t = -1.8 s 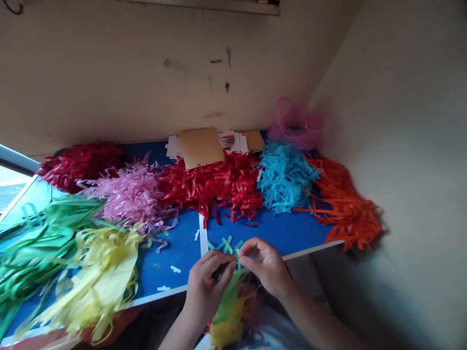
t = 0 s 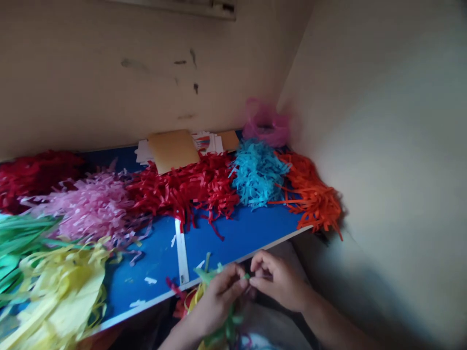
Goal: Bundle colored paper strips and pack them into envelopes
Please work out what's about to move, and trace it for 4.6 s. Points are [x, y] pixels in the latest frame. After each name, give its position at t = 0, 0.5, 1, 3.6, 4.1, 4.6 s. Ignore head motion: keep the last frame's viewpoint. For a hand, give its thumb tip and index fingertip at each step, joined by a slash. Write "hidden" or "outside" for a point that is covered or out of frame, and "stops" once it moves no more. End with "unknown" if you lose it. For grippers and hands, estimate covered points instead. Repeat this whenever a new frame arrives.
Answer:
green paper tassel: [221, 306] [201, 272] [220, 301] hidden hidden [213, 310]
orange fringed paper sheet: hidden hidden hidden [303, 182] [303, 181] [312, 166]
thin white ribbon: [250, 277] [280, 254] [230, 264] hidden hidden hidden
multicolored paper tassel garland: [193, 306] [242, 291] [193, 329] stops
left hand: [241, 281]/[242, 289] [246, 275]/[241, 284] [219, 267]/[216, 267] unknown
right hand: [255, 280]/[257, 277] [344, 209]/[336, 218] [235, 262]/[233, 275] [305, 180]/[304, 179] [310, 176]/[309, 179] [307, 138]/[300, 141]

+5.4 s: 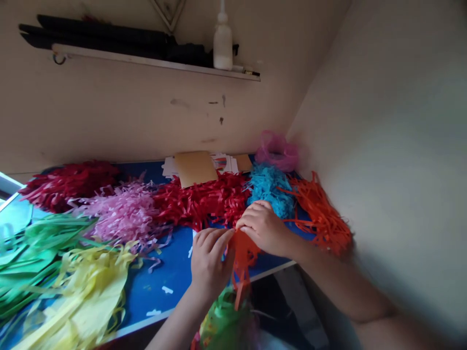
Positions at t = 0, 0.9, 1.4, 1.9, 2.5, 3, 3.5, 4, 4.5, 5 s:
orange fringed paper sheet: [243, 251] [175, 264] [228, 258] [225, 253] [225, 254] [224, 254] [228, 250] [226, 246] [227, 242] [227, 241]
left hand: [230, 240]/[235, 230] [159, 291]/[172, 260] [220, 272]/[232, 257] [210, 261]/[212, 259] [211, 254]/[210, 260] [211, 252]/[209, 253] [211, 262]/[218, 261] [212, 247]/[208, 258] [210, 248]/[215, 250] [218, 244]/[221, 246]
right hand: [241, 223]/[237, 228] [157, 335]/[153, 301] [281, 244]/[286, 232] [238, 248]/[238, 252] [239, 246]/[242, 251] [238, 244]/[240, 242] [250, 254]/[243, 248] [239, 240]/[244, 246] [240, 237]/[241, 237] [233, 240]/[235, 240]

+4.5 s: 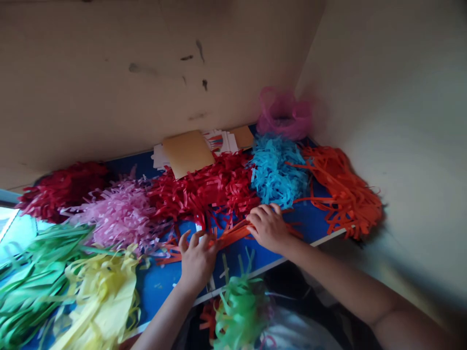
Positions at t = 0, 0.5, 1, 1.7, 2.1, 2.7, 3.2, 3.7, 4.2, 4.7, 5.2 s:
orange fringed paper sheet: [233, 234] [232, 234] [235, 242] [235, 246] [238, 244] [238, 244] [238, 244] [237, 242] [238, 242] [239, 239] [237, 267]
left hand: [214, 243]/[220, 243] [222, 239]/[225, 240] [223, 251]/[229, 248] [221, 253]/[227, 251] [219, 254]/[224, 254] [221, 248]/[219, 254] [222, 252]/[234, 249] [229, 247]/[232, 249] [224, 244]/[222, 249] [231, 244]/[237, 241] [229, 271]/[240, 267]
right hand: [247, 227]/[247, 226] [239, 233]/[240, 232] [248, 240]/[243, 240] [231, 224]/[228, 222] [253, 238]/[257, 241] [253, 234]/[260, 238] [252, 234]/[248, 220] [245, 236]/[249, 237] [252, 233]/[258, 236] [247, 234]/[250, 239] [237, 278]/[241, 275]

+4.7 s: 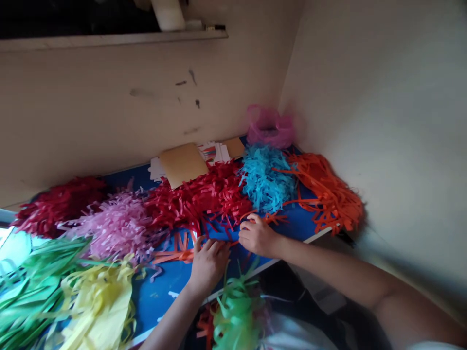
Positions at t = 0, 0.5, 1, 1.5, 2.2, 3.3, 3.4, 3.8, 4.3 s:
orange fringed paper sheet: [233, 244] [227, 264] [232, 273] [209, 278] [230, 272] [225, 271] [222, 271] [226, 273] [225, 265]
thin white ribbon: hidden hidden hidden hidden [234, 259] [235, 263] [233, 268] [240, 271] [243, 274]
left hand: [225, 249]/[231, 246] [221, 268]/[230, 263] [228, 272]/[235, 266] [196, 264]/[195, 261] [228, 265]/[231, 267] [228, 272]/[229, 273] [227, 271]/[228, 273] [233, 277]/[234, 276] [236, 280]/[243, 282]
right hand: [241, 238]/[244, 243] [227, 272]/[233, 272] [227, 267]/[229, 264] [266, 212]/[261, 210] [233, 261]/[232, 259] [237, 263]/[235, 261] [236, 268]/[234, 264] [240, 268]/[240, 272] [246, 273]/[242, 275]

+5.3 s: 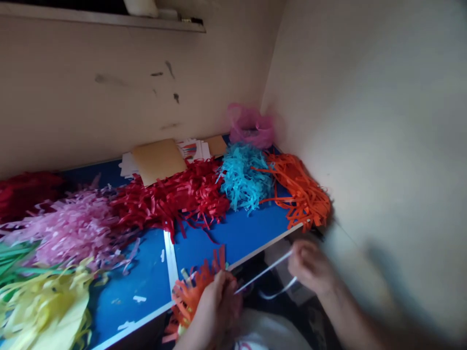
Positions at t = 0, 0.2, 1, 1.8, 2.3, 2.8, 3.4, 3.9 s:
orange fringed paper sheet: [198, 290] [198, 291] [210, 296] [207, 283] [207, 296] [206, 310] stops
light blue paper tassel: hidden hidden hidden hidden [252, 190] [229, 243] [211, 268] [161, 293]
thin white ribbon: [264, 272] [268, 261] [218, 272] [220, 267] [269, 247] [269, 247] hidden hidden
multicolored paper tassel garland: [182, 321] [186, 323] [168, 349] stops
left hand: [239, 278]/[237, 291] [236, 280]/[235, 293] [209, 275]/[206, 275] [223, 280]/[220, 283] unknown
right hand: [294, 255]/[290, 258] [320, 219]/[321, 212] [223, 274]/[233, 295] [229, 250]/[233, 257] [263, 182]/[262, 188] [242, 249]/[237, 254] [227, 262]/[220, 267] [230, 264]/[231, 250]

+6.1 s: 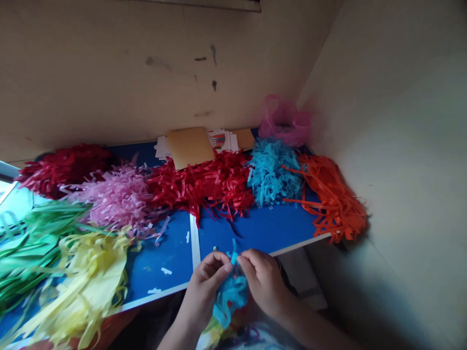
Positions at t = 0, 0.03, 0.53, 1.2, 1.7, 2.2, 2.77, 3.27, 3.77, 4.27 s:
light blue paper tassel: [231, 290] [231, 290] [227, 265] [236, 283] stops
red fringed paper sheet: hidden hidden hidden [203, 181] [193, 183] [205, 176] [200, 176] [170, 173] [129, 182] [192, 227]
thin white ribbon: [236, 258] [236, 258] [300, 265] hidden hidden hidden hidden hidden hidden hidden
multicolored paper tassel garland: [215, 332] [215, 332] [199, 310] [205, 299] stops
left hand: [231, 262]/[227, 263] [232, 263]/[229, 263] [247, 284]/[253, 284] [203, 205]/[213, 204] [178, 199]/[183, 194] [207, 186]/[210, 180] [197, 180]/[204, 178] [132, 165]/[134, 154] [137, 197]/[143, 178] [181, 250]/[192, 223]
right hand: [241, 258]/[236, 261] [240, 260]/[235, 259] [344, 236]/[334, 258] [211, 189]/[206, 190] [214, 190]/[213, 194] [214, 182]/[213, 183] [205, 200]/[205, 196] [197, 209]/[205, 198] [165, 263]/[152, 248] [193, 248]/[183, 243]

